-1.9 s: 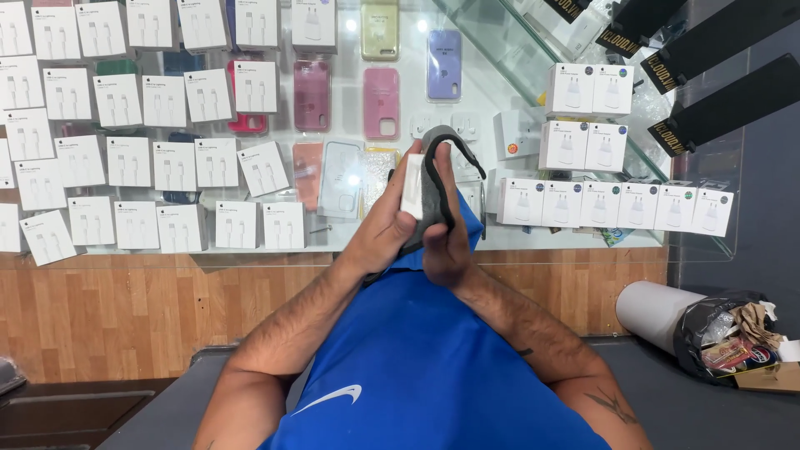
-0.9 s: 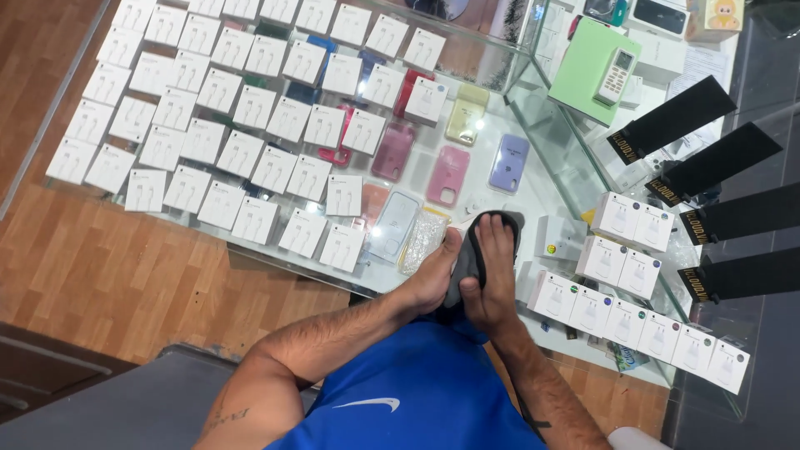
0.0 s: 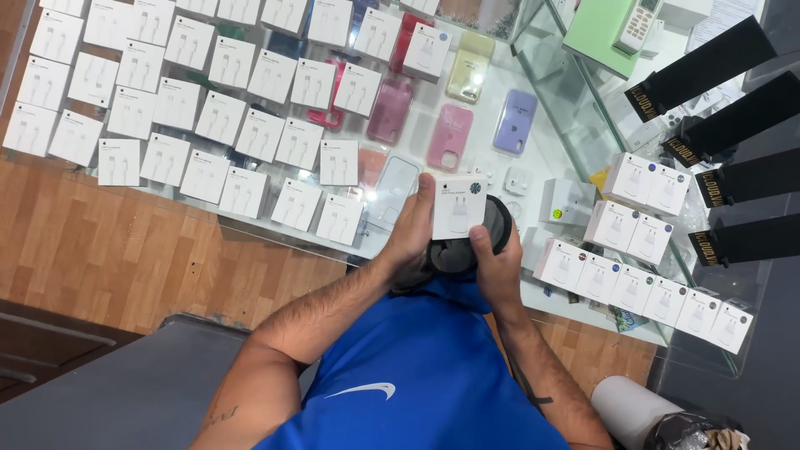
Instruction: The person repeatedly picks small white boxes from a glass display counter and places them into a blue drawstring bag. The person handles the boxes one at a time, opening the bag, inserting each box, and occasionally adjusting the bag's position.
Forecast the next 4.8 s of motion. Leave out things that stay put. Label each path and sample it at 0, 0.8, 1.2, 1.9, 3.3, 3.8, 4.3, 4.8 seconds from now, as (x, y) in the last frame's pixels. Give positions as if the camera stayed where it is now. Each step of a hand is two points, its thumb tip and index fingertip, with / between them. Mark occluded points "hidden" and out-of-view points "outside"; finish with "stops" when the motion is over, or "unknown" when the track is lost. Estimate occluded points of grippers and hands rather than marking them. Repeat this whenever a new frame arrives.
blue and gray cloth: (465, 254) (453, 243) (461, 249) (464, 253) (472, 291) (517, 243) (499, 246) (487, 258)
white charger box: (459, 206) (429, 149) (413, 111) (414, 102) stops
white charger box: (561, 264) (561, 264) (561, 264) (561, 264) (547, 230) (492, 223) stops
left hand: (420, 177)/(458, 172) (438, 173)/(409, 129) (426, 129)/(397, 92) (438, 120)/(408, 89) (532, 266)/(543, 198) (485, 253)/(467, 184) (483, 257)/(481, 190) (479, 257)/(491, 195)
right hand: (482, 223)/(475, 216) (462, 222)/(454, 215) (453, 243)/(447, 241) (452, 243)/(446, 231) (501, 224)/(480, 214) (571, 222)/(509, 189) (522, 213)/(491, 179) (519, 219)/(492, 181)

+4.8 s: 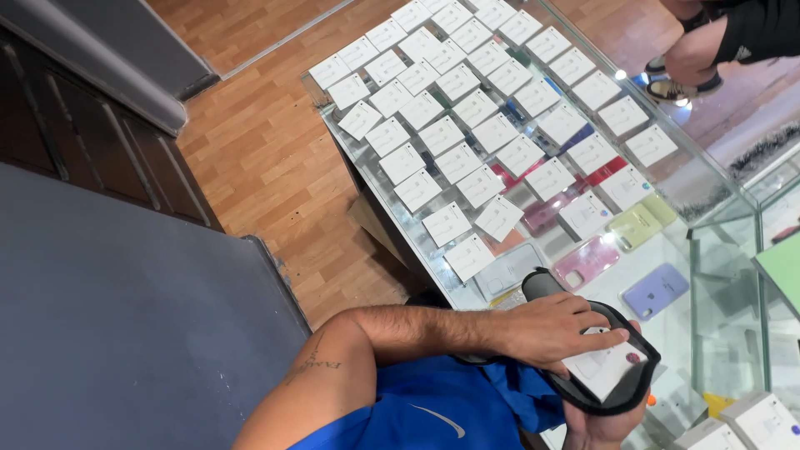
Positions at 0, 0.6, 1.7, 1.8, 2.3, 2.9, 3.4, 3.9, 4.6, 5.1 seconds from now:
blue and gray cloth: (588, 381) (593, 383) (582, 353) (570, 370) (570, 374) (566, 369) (545, 376) (607, 380) (609, 383) (615, 394)
white charger box: (606, 363) (605, 362) (620, 361) (628, 363) (623, 347) (645, 345) (630, 358) (619, 331) (625, 348) (617, 374)
left hand: (567, 378)/(622, 333) (569, 379)/(619, 341) (588, 377)/(640, 354) (606, 376)/(637, 343) (618, 350)/(619, 310) (627, 358)/(627, 315) (592, 378)/(647, 338) (625, 336)/(631, 294) (634, 348)/(658, 334) (631, 366)/(648, 359)
right hand: (646, 370)/(634, 322) (639, 365)/(627, 333) (653, 379)/(628, 351) (649, 383)/(624, 356) (644, 356)/(619, 345) (609, 410)/(603, 391) (586, 406)/(594, 396) (564, 403)/(577, 401) (585, 374)/(630, 356) (630, 402)/(647, 379)

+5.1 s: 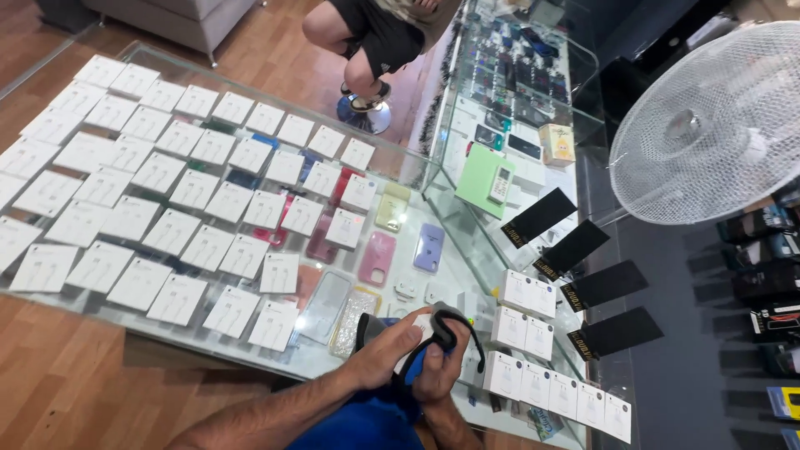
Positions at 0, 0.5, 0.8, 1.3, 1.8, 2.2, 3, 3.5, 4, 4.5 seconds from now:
blue and gray cloth: (428, 350) (412, 352) (396, 353) (391, 352) (387, 359) (394, 361) (445, 401) (443, 394) (433, 361) (409, 349)
white charger box: (416, 337) (408, 336) (403, 320) (368, 306) (327, 278) stops
white charger box: (516, 289) (516, 289) (516, 289) (516, 289) (516, 289) (516, 289) (520, 290) (508, 285) (457, 308) (395, 316)
left hand: (418, 326)/(432, 307) (403, 311)/(422, 308) (397, 317)/(386, 287) (375, 320)/(368, 297) (343, 299)/(331, 285) (365, 296)/(354, 277) (505, 296)/(525, 270) (491, 301)/(508, 270) (436, 329)/(455, 280) (373, 295)/(393, 278)
right hand: (436, 349)/(437, 322) (433, 333)/(427, 312) (422, 324)/(418, 311) (406, 316)/(396, 324) (397, 339)/(388, 333) (441, 354)/(425, 334) (503, 402)/(473, 380) (503, 398)/(483, 374) (497, 344)/(476, 319) (422, 341)/(414, 312)

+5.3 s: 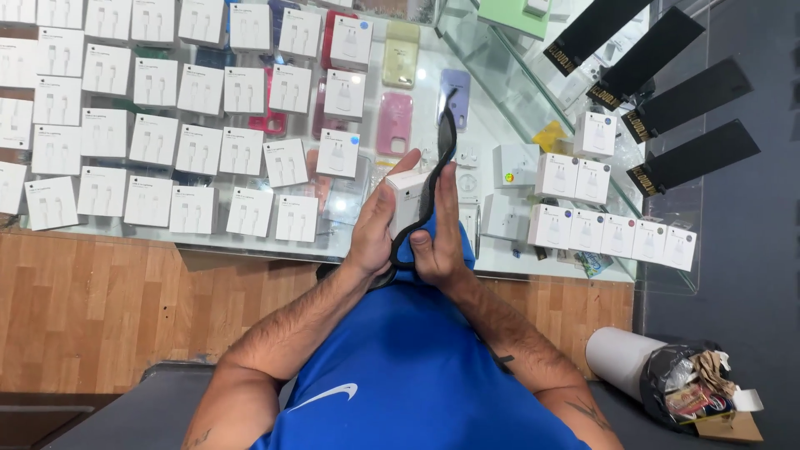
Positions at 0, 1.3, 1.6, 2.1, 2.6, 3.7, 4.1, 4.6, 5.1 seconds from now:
blue and gray cloth: (429, 215) (433, 202) (422, 215) (422, 252) (413, 257) (424, 238) (430, 240) (436, 248) (460, 260)
white charger box: (410, 202) (423, 203) (422, 192) (443, 192) (425, 104) outside stops
left hand: (383, 184)/(412, 151) (444, 229)/(412, 170) (436, 220)/(410, 178) (450, 225)/(442, 186) (442, 122)/(418, 75) (413, 2)/outside (420, 1)/outside (590, 131)/(590, 119) (595, 161)/(617, 121)
right hand: (411, 237)/(432, 178) (468, 194)/(446, 156) (461, 195)/(429, 162) (459, 202)/(437, 201) (429, 220)/(425, 216) (436, 215)/(415, 209) (435, 213)/(417, 205) (437, 224)/(420, 212) (448, 237)/(428, 237)

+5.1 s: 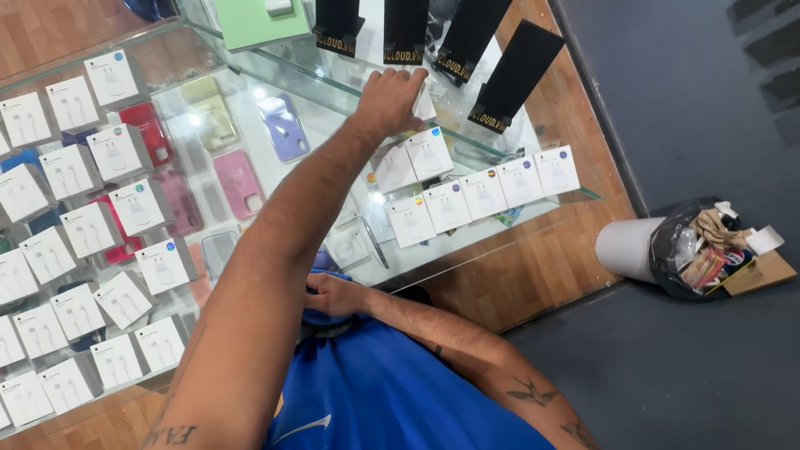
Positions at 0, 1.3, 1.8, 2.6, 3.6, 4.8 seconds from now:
blue and gray cloth: (325, 306) (294, 314) (299, 264) (285, 284) (243, 317) (265, 318)
white charger box: (419, 103) (349, 99) (155, 251) (207, 309) (222, 311) (213, 309)
left hand: (425, 126)/(422, 75) (344, 139)/(337, 97) (177, 285)/(126, 261) (226, 326)/(204, 302) (252, 328)/(211, 293) (194, 302)/(219, 260)
right hand: (290, 297)/(285, 299) (287, 310)/(276, 283) (323, 215)/(297, 215) (311, 235)/(284, 229) (239, 279)/(226, 269) (253, 260)/(244, 281)

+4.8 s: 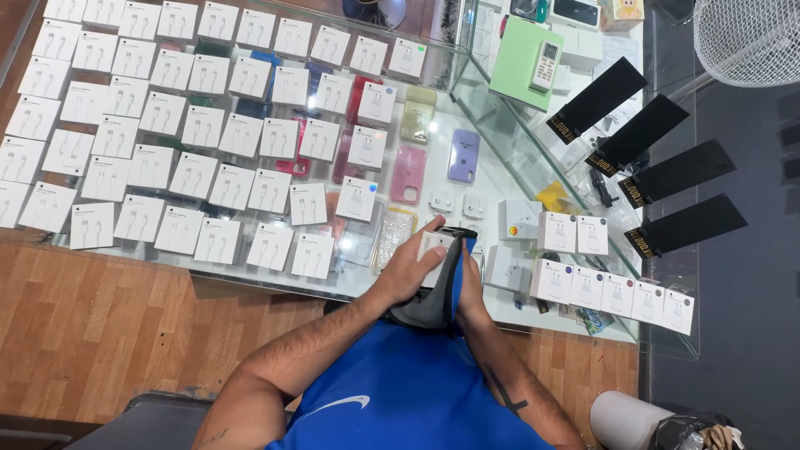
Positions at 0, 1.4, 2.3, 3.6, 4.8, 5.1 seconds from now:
blue and gray cloth: (440, 288) (435, 287) (453, 264) (427, 282) stops
white charger box: (434, 256) (439, 236) (453, 244) (435, 234) (414, 229) (406, 226)
left hand: (441, 243)/(447, 225) (438, 257)/(447, 226) (459, 265)/(452, 216) (409, 207)/(435, 201) (437, 253)/(399, 210) (424, 247)/(392, 203)
right hand: (465, 240)/(437, 250) (466, 254)/(449, 256) (480, 261)/(452, 234) (456, 237)/(442, 220) (421, 264)/(430, 241) (411, 274)/(421, 242)

